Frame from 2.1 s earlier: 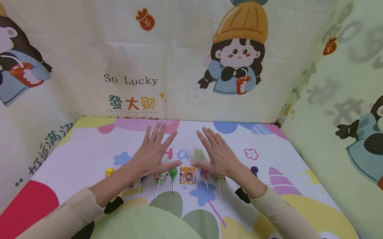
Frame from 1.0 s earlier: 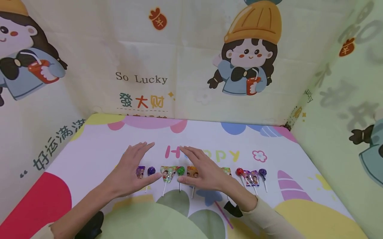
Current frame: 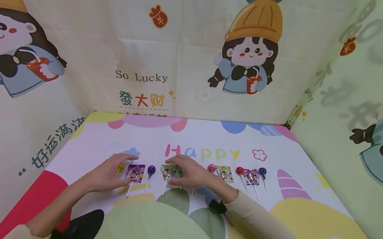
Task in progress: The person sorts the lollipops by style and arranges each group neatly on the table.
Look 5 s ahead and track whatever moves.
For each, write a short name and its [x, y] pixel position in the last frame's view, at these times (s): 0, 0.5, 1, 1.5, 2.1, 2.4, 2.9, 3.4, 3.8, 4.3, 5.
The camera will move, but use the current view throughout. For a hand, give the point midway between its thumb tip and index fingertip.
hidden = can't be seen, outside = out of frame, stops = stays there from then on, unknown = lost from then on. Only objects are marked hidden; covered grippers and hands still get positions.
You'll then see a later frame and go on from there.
purple flat-wrapped lollipop: [135, 175] [135, 175] [135, 175] [136, 176] [136, 176] [136, 175] [139, 169] [141, 163] [141, 159] stops
left hand: [133, 172] [133, 178] [133, 179] [133, 179] [134, 179] [134, 177] [137, 171] [140, 166] [139, 162] stops

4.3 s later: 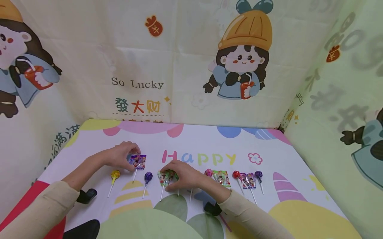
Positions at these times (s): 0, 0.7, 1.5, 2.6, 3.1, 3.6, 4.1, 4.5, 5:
purple flat-wrapped lollipop: [138, 163] [139, 162] [136, 153] [134, 148] stops
green flat-wrapped lollipop: [165, 179] [165, 179] [165, 179] [166, 178] [165, 170] [159, 157] [154, 149] [152, 147] [150, 148]
left hand: [136, 164] [137, 166] [133, 156] [132, 150] stops
right hand: [162, 183] [162, 183] [162, 183] [163, 182] [161, 173] [155, 159] [150, 151] [148, 149] [147, 149]

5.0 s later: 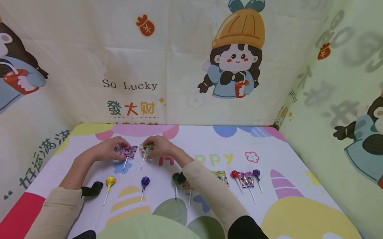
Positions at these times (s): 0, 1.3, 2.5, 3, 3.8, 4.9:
right hand: [142, 153] [144, 153] [159, 164] [169, 170] [182, 176] [188, 186]

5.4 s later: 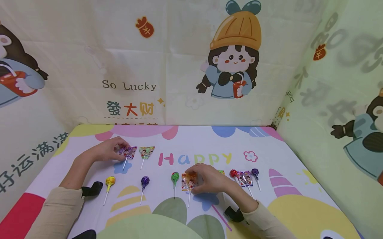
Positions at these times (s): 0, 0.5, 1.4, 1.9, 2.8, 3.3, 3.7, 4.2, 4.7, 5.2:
orange flat-wrapped lollipop: [190, 182] [190, 182] [190, 182] [190, 182] [189, 171] [179, 159] [174, 155] [169, 153] [164, 153] [162, 154]
right hand: [188, 185] [187, 186] [189, 185] [190, 185] [188, 171] [177, 161] [173, 156] [166, 154] [162, 154] [161, 154]

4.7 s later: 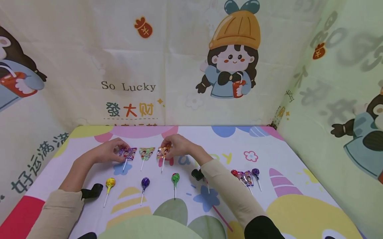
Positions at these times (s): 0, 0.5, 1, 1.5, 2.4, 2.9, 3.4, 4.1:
right hand: [162, 154] [161, 155] [160, 154] [160, 152] [167, 155] [171, 162] [180, 164] [194, 166]

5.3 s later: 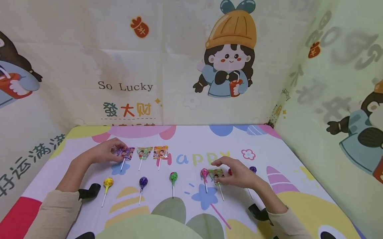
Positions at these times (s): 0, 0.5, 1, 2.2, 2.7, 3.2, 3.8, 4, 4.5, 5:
green flat-wrapped lollipop: [217, 176] [217, 176] [217, 175] [217, 175] [216, 175] [216, 175] [217, 174] [217, 173] [217, 166] [211, 159]
right hand: [215, 174] [218, 178] [217, 180] [216, 180] [216, 181] [216, 181] [217, 179] [217, 177] [217, 170] [211, 163]

